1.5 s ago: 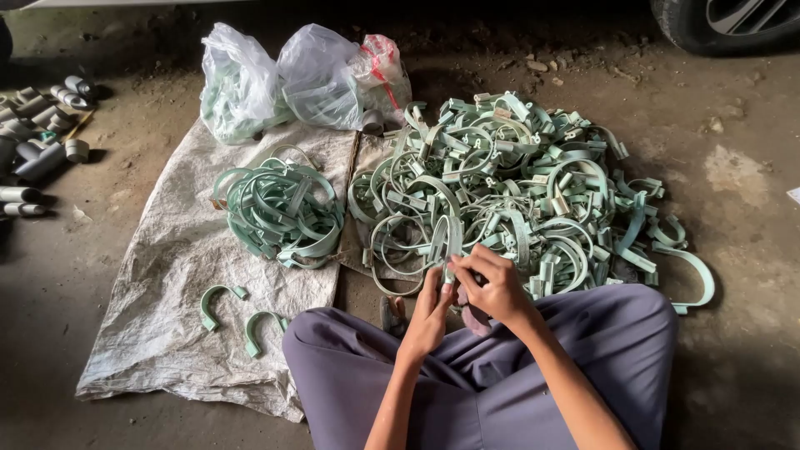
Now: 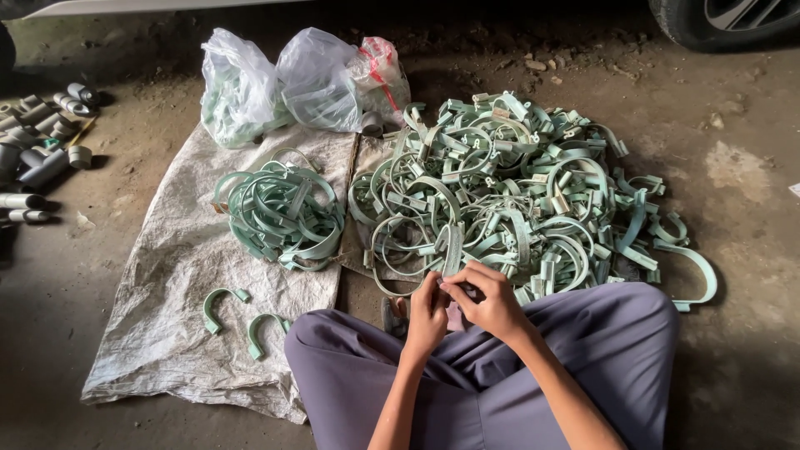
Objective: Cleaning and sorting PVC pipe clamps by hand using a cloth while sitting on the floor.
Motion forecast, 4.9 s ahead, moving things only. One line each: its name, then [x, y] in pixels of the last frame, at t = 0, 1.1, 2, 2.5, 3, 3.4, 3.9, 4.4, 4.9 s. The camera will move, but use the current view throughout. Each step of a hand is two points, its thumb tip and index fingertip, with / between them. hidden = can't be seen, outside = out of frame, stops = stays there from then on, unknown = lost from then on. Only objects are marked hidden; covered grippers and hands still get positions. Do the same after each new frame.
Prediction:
pale green PVC pipe clamp: [451, 259] [478, 277] [465, 273] [473, 276] [481, 278] [469, 267] [440, 269] [451, 270] [465, 276]
mauve cleaning cloth: [458, 312] [493, 297] [476, 307] [482, 301] [488, 296] [486, 315] [476, 310] [474, 306] [481, 312]
left hand: [442, 289]/[449, 286] [459, 300]/[468, 297] [454, 291]/[458, 296] [459, 295]/[462, 297] [456, 300]/[468, 303] [467, 290]/[466, 280] [439, 284]/[448, 289] [452, 294]/[459, 275] [456, 298]/[464, 297]
right hand: [443, 283]/[443, 282] [496, 248]/[495, 249] [478, 251]/[476, 253] [487, 250]/[487, 254] [502, 246]/[501, 251] [469, 276]/[474, 276] [475, 268]/[477, 271] [475, 273]/[474, 260] [470, 263]/[473, 264]

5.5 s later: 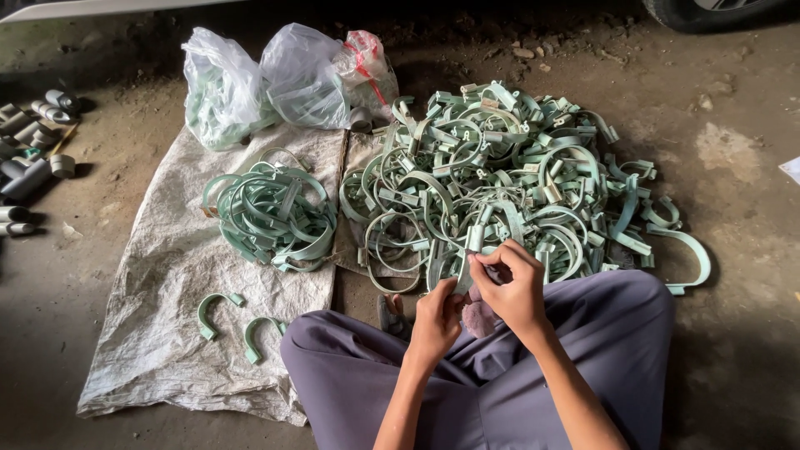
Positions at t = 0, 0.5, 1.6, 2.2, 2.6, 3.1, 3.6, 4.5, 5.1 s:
pale green PVC pipe clamp: [465, 273] [464, 270] [450, 275] [453, 273] [449, 268] [450, 263] [422, 281] [448, 263] [449, 272]
mauve cleaning cloth: [480, 312] [478, 307] [494, 286] [491, 269] [480, 268] [492, 270] [491, 281] [484, 280] [492, 291]
left hand: [452, 295]/[463, 289] [452, 294]/[465, 291] [448, 297]/[454, 290] [454, 294]/[460, 289] [453, 287]/[459, 282] [443, 288]/[451, 287] [435, 294]/[449, 277] [441, 286]/[446, 292] [445, 290]/[454, 283]
right hand: [476, 255]/[482, 265] [476, 258]/[482, 261] [474, 258]/[481, 244] [469, 246]/[472, 244] [460, 251]/[462, 249] [490, 234]/[488, 231] [472, 237]/[469, 229] [468, 232]/[465, 225] [467, 260]/[460, 255]

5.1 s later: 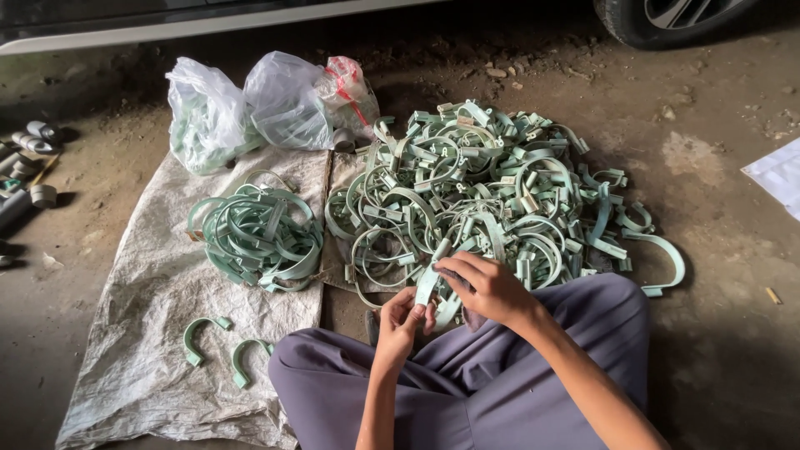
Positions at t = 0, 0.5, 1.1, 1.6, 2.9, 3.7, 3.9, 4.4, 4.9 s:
pale green PVC pipe clamp: [426, 284] [423, 288] [420, 292] [416, 291] [430, 294] [401, 300] [388, 306] [385, 308] [384, 313]
mauve cleaning cloth: [468, 300] [458, 282] [466, 275] [450, 291] [476, 282] [511, 278] [506, 282] [447, 311] [444, 315]
left hand: [425, 302]/[432, 294] [423, 305]/[428, 295] [414, 311]/[424, 305] [413, 306]/[423, 299] [425, 306]/[435, 306] [402, 321]/[401, 312] [390, 315]/[375, 287] [380, 318]/[359, 290] [378, 319]/[358, 295]
right hand: [443, 271]/[436, 267] [467, 256]/[451, 250] [466, 260]/[459, 255] [448, 269]/[447, 257] [483, 249]/[479, 250] [541, 236]/[546, 233] [535, 241]/[539, 237] [443, 266]/[441, 262] [434, 277]/[431, 274]

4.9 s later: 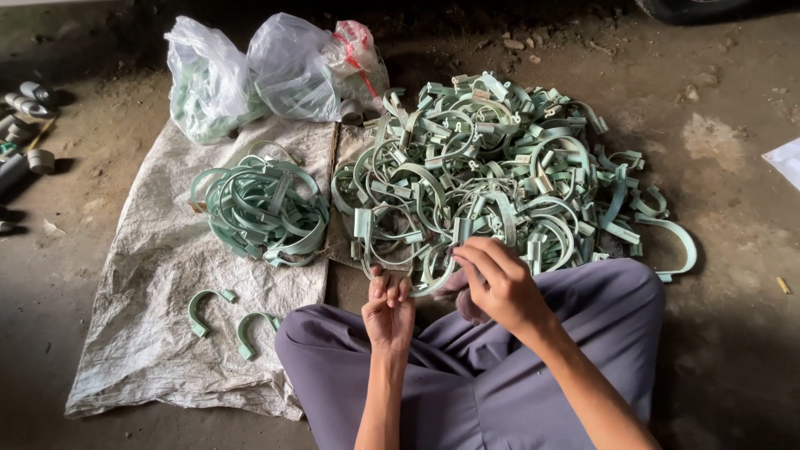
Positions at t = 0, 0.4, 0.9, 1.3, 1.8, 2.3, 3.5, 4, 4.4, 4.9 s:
pale green PVC pipe clamp: [400, 289] [397, 284] [428, 278] [454, 269] [455, 265] [453, 261] [450, 262] [425, 264] stops
mauve cleaning cloth: [465, 294] [469, 313] [466, 282] [480, 273] [491, 277] [495, 280] [499, 264] [484, 270] [478, 259] [478, 270]
left hand: [392, 295]/[371, 269] [386, 295]/[362, 266] [391, 264]/[369, 240] [451, 278]/[453, 282] [439, 283]/[448, 284] [448, 284]/[457, 288] [443, 284]/[451, 284] [410, 274]/[418, 287] [406, 275]/[419, 289] [405, 279]/[421, 293]
right hand: [456, 255]/[453, 251] [480, 264]/[478, 262] [485, 228]/[482, 226] [489, 220]/[485, 218] [479, 246]/[478, 245] [487, 241]/[489, 234] [466, 237]/[459, 238] [484, 233]/[482, 233] [479, 236]/[468, 243] [494, 231]/[475, 235]

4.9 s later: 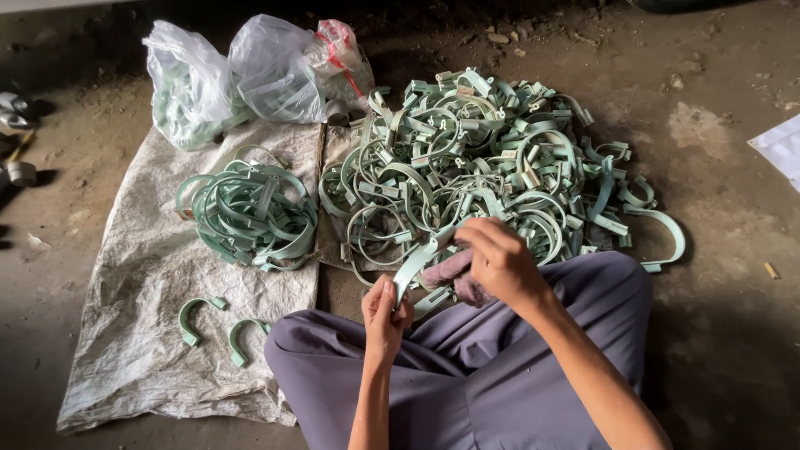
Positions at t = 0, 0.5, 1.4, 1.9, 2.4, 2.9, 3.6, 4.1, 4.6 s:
pale green PVC pipe clamp: [408, 273] [403, 270] [401, 273] [387, 272] [398, 291] [403, 297] [401, 287] [402, 275] [400, 271]
mauve cleaning cloth: [458, 273] [470, 265] [470, 268] [480, 268] [452, 291] [437, 294] [453, 282] [447, 281] [424, 290]
left hand: [387, 284]/[403, 297] [382, 284]/[398, 297] [384, 282]/[398, 296] [375, 282]/[386, 294] [397, 279]/[391, 288] [400, 280]/[401, 295] stops
right hand: [472, 232]/[453, 238] [468, 236]/[457, 241] [472, 237]/[471, 240] [492, 234]/[491, 232] [436, 266]/[438, 262] [417, 274]/[418, 276] [457, 240]/[464, 240] [423, 264]/[424, 263] [423, 249]/[422, 250]

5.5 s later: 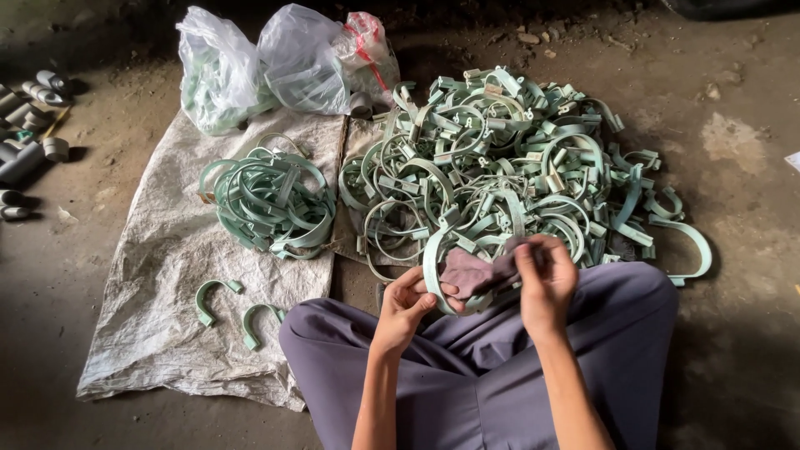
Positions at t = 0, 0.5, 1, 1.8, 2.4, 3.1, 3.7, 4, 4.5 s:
pale green PVC pipe clamp: [432, 273] [436, 265] [487, 284] [476, 233] [464, 225] [468, 226] [457, 227] stops
mauve cleaning cloth: [479, 270] [540, 267] [494, 276] [502, 265] [479, 300] [480, 308] [480, 318] [493, 307] [490, 328]
left hand: [440, 295]/[444, 267] [441, 290]/[443, 296] [456, 275]/[453, 271] [459, 288]/[462, 292] [454, 294]/[455, 290] [456, 304]/[458, 291] [447, 297]/[451, 290] [446, 299]/[449, 296] [440, 300]/[446, 301]
right hand: [516, 245]/[521, 243] [581, 231]/[590, 224] [497, 230]/[503, 236] [525, 229]/[540, 220] [464, 276]/[451, 260] [471, 282]/[458, 261] [465, 295]/[442, 277] [469, 262]/[451, 251] [466, 265]/[447, 253]

